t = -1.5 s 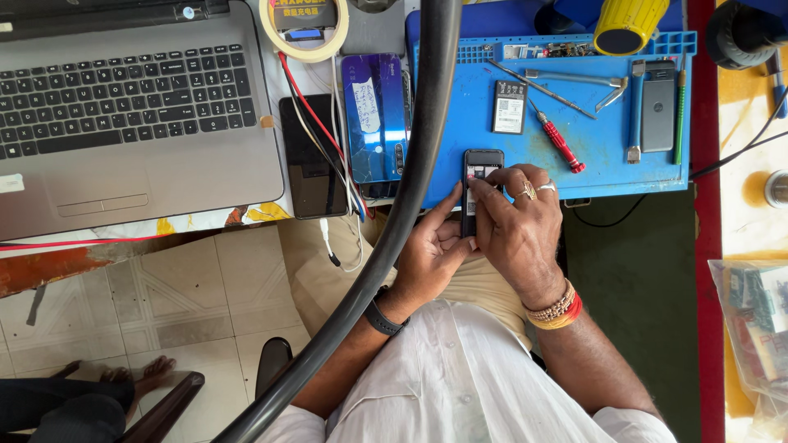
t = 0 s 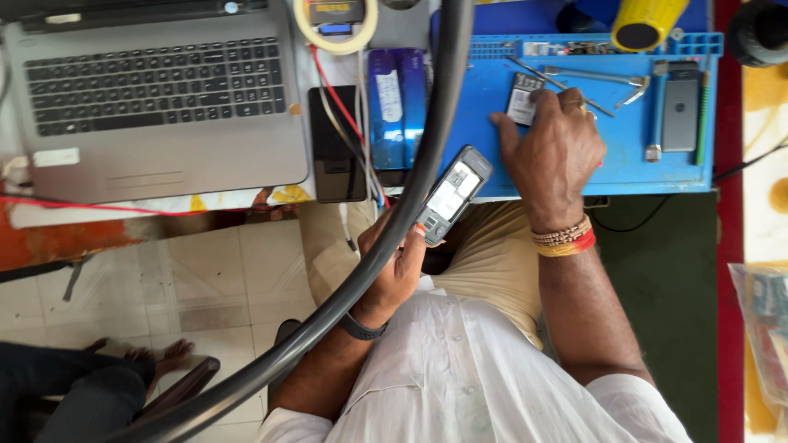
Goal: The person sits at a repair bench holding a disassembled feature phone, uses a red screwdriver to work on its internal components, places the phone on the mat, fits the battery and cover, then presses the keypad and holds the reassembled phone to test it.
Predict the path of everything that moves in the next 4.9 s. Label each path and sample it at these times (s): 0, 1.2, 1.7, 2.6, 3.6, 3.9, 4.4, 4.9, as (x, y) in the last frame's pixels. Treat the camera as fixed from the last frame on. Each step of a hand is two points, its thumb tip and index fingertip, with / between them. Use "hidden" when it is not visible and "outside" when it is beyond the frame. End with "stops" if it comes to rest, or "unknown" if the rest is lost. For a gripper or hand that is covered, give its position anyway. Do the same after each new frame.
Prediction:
black feature phone: (451, 197) (494, 123) (506, 136) (509, 130) (513, 130) (513, 131) (513, 134) (502, 131)
phone battery: (524, 100) (551, 157) (584, 141) (528, 153) (518, 143) (514, 149) stops
left hand: (419, 225)/(423, 191) (495, 103)/(495, 64) (509, 123)/(503, 75) (514, 116)/(504, 86) (505, 113)/(510, 78) (505, 112)/(511, 82) (504, 116)/(511, 85) (494, 122)/(481, 87)
right hand: (499, 119)/(539, 106) (566, 164)/(577, 155) (590, 144)/(596, 132) (548, 152)/(557, 144) (535, 131)/(530, 122) (521, 139)/(522, 126) (516, 148)/(512, 124) (487, 182)/(526, 140)

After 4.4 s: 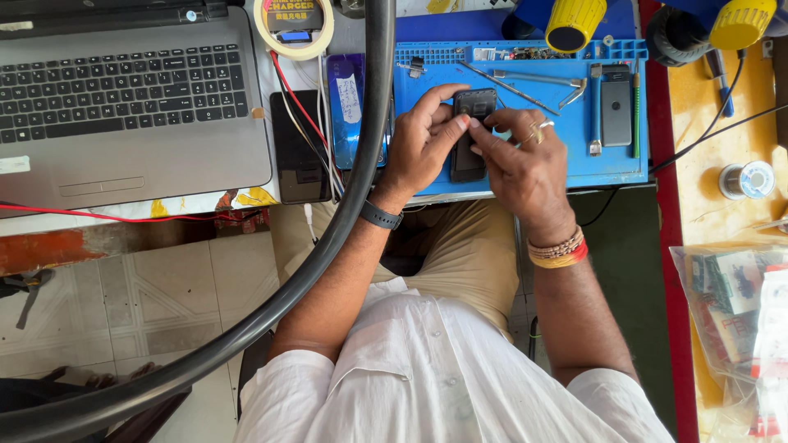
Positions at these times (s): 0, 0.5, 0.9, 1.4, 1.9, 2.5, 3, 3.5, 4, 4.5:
black feature phone: (472, 134) (461, 131) (431, 154) (418, 168) (423, 161) (433, 127) (455, 133) (461, 135) (462, 141) (475, 151)
phone battery: (469, 148) (467, 145) (437, 165) (423, 177) (428, 170) (437, 136) hidden hidden hidden hidden
dark grey phone back cover: (616, 106) (616, 106) (616, 106) (608, 109) (606, 106) (609, 100) (457, 129) (461, 132) (463, 141) (477, 151)
left hand: (462, 117)/(466, 88) (453, 123)/(440, 91) (417, 158)/(435, 122) (391, 166)/(426, 135) (398, 156)/(434, 130) (416, 128)/(444, 104) (446, 141)/(455, 101) (457, 150)/(462, 100) (453, 151)/(463, 103) (443, 146)/(451, 116)
right hand: (474, 146)/(468, 122) (449, 179)/(482, 137) (443, 199)/(465, 158) (608, 141)/(628, 128) (579, 137)/(623, 118) (617, 128)/(622, 134) (483, 165)/(486, 150) (469, 182)/(471, 150) (468, 186)/(468, 155) (485, 176)/(497, 162)

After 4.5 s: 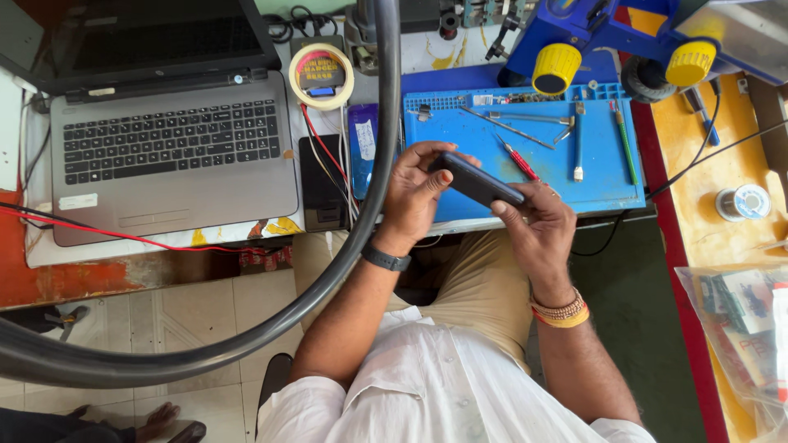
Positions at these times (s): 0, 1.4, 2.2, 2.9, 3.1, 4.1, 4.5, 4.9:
black feature phone: (480, 181) (486, 200) (478, 162) (474, 152) stops
dark grey phone back cover: (480, 180) (484, 198) hidden hidden hidden hidden hidden hidden
left hand: (449, 176)/(456, 150) (471, 206)/(474, 185) (460, 150)/(467, 137) (466, 162)/(461, 126) (466, 161)/(462, 126) (454, 161)/(459, 124) (456, 157)/(458, 126) (459, 156)/(463, 127)
right hand: (491, 205)/(501, 191) (510, 214)/(507, 179) (495, 177)/(474, 166) (488, 173)/(470, 153) stops

